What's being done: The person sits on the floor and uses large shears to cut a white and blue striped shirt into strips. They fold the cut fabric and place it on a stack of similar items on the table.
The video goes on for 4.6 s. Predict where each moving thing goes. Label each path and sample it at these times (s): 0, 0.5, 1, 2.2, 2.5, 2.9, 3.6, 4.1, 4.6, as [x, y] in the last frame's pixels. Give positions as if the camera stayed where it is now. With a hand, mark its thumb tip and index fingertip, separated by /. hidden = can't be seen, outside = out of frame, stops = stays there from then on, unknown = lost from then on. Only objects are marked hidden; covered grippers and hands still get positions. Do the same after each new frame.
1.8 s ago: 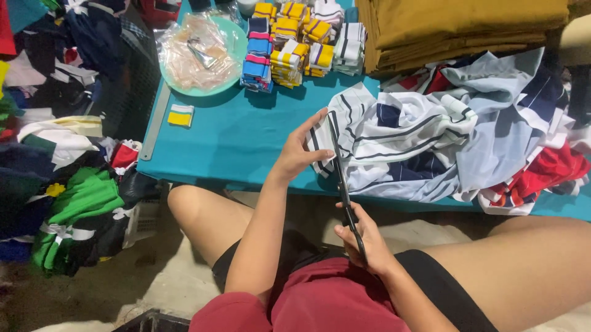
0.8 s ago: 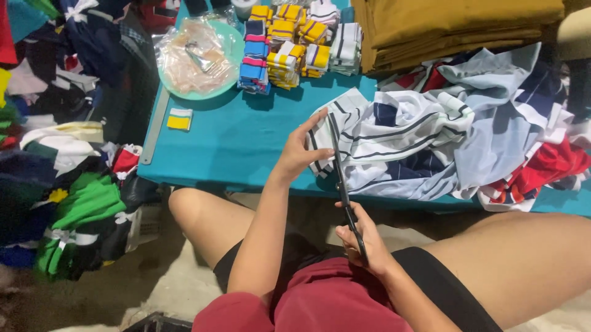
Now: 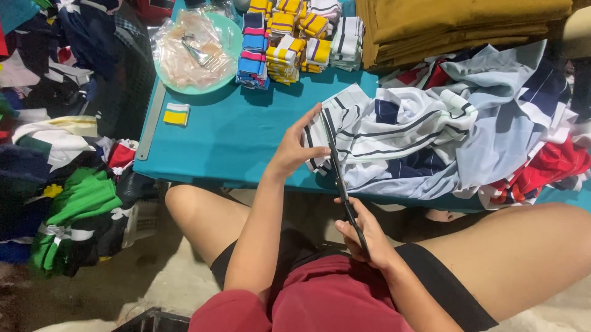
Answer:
large black shears: [344, 191] [343, 191] [342, 191] [374, 202] [399, 129] [363, 97] outside [426, 64] [373, 108]
white shirt with dark stripes: [390, 130] [389, 129] [388, 129] [381, 132] [367, 133] [356, 135] [419, 110] [377, 116] [351, 119]
left hand: [337, 155]/[323, 106] [334, 156]/[322, 106] [336, 159]/[322, 107] [291, 122]/[295, 114] [294, 128]/[299, 120] [294, 134]/[299, 119] [356, 121]/[382, 82] [302, 128]/[306, 102] [311, 137]/[300, 128]
right hand: [337, 222]/[333, 202] [338, 222]/[333, 203] [337, 222]/[333, 203] [375, 244]/[381, 210] [394, 180]/[416, 140] [367, 132]/[378, 102] [542, 75]/outside [426, 116]/[450, 66] [394, 139]/[390, 106]

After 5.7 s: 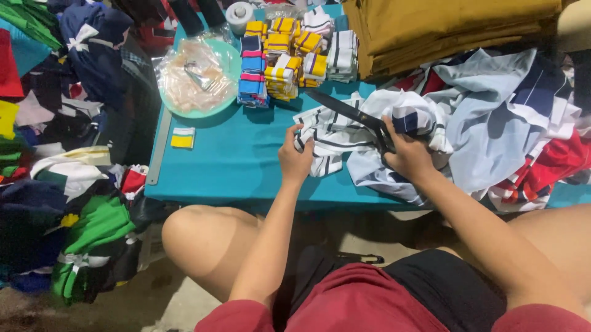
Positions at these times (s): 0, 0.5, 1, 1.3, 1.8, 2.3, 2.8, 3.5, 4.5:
large black shears: [362, 117] [359, 118] [369, 117] [404, 85] [424, 105] [441, 107] [427, 108] [426, 110] [363, 185]
white shirt with dark stripes: [351, 131] [350, 131] [353, 132] [368, 128] [381, 134] [389, 122] [378, 121] [379, 124] [391, 130]
left hand: [307, 141]/[304, 129] [302, 142]/[300, 131] [301, 134]/[296, 130] [310, 152]/[307, 137] [350, 128]/[342, 122] [337, 125]/[320, 122] [316, 147]/[313, 147] [322, 155]/[335, 143] [320, 150]/[333, 136]
right hand: [393, 152]/[385, 119] [387, 152]/[382, 121] [388, 150]/[387, 120] [399, 126]/[420, 96] [423, 142]/[445, 118] [425, 136]/[458, 121] [429, 141]/[448, 120] [432, 145]/[449, 121] [369, 219]/[357, 195]

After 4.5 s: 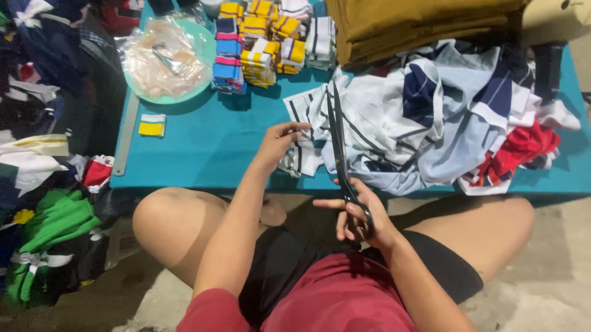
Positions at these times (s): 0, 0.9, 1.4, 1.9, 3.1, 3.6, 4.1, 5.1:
large black shears: [343, 171] [342, 170] [330, 186] [329, 192] [325, 174] stops
left hand: [299, 136]/[312, 122] [304, 135]/[311, 123] [303, 124]/[306, 108] [307, 132]/[299, 103] [316, 144]/[302, 98] [318, 146]/[303, 99] [312, 127]/[305, 102] [321, 145]/[306, 99]
right hand: [349, 204]/[336, 181] [345, 205]/[336, 173] [342, 219]/[328, 193] [347, 225]/[327, 197] [329, 204]/[323, 178] [326, 204]/[325, 178] stops

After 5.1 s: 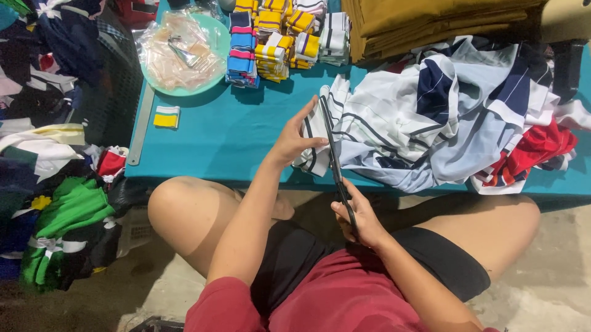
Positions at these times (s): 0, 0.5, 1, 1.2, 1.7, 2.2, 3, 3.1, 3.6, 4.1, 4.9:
left hand: [332, 142]/[318, 96] [331, 140]/[321, 99] [334, 145]/[319, 96] [334, 145]/[320, 96] [332, 145]/[318, 96] [320, 126]/[318, 97] [337, 146]/[322, 96] [337, 146]/[320, 96] [333, 145]/[318, 97] [332, 135]/[316, 93] [302, 111]/[294, 113]

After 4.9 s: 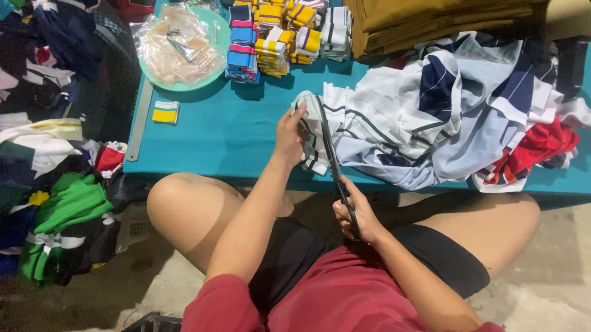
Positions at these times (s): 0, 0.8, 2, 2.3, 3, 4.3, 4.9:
large black shears: [335, 171] [336, 171] [335, 169] [335, 170] [336, 170] [338, 160] [361, 130]
left hand: [304, 107]/[294, 109] [311, 114]/[322, 111] [317, 113]/[328, 109] [318, 112]/[327, 107] [318, 115]/[330, 111] [320, 117]/[335, 118] [326, 114]/[311, 113]
right hand: [333, 203]/[331, 175] [330, 206]/[330, 175] [325, 204]/[327, 180] [324, 204]/[326, 179] [324, 205]/[326, 181] [326, 193]/[328, 170] [361, 171]/[374, 133]

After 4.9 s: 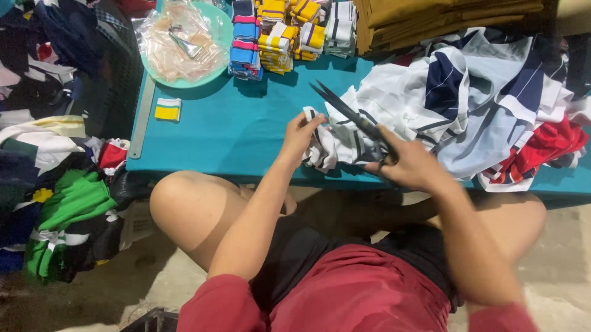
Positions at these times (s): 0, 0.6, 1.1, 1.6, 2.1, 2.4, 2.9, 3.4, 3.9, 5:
large black shears: [368, 128] [388, 113] stops
white shirt with dark stripes: [392, 106] [377, 125] stops
white fabric strip with dark stripe: [314, 138] [327, 151] [298, 136] [342, 165] [338, 169] [324, 162] [309, 145] [326, 126] [334, 134] [328, 134]
left hand: [331, 112]/[315, 110] [336, 131]/[323, 148] [267, 94]/[271, 108] [287, 123]/[276, 90] [350, 168]/[347, 149] [325, 140]/[331, 138] [280, 112]/[284, 112] [267, 101]/[272, 99] [289, 127]/[284, 116] [287, 129]/[285, 118]
right hand: [367, 170]/[380, 131] [400, 101]/[420, 49] [321, 176]/[314, 177] [356, 183]/[330, 153] [344, 173]/[336, 123] [327, 166]/[326, 128] [337, 171]/[339, 170] [393, 146]/[397, 148] [366, 139]/[364, 139] [358, 138]/[356, 135]

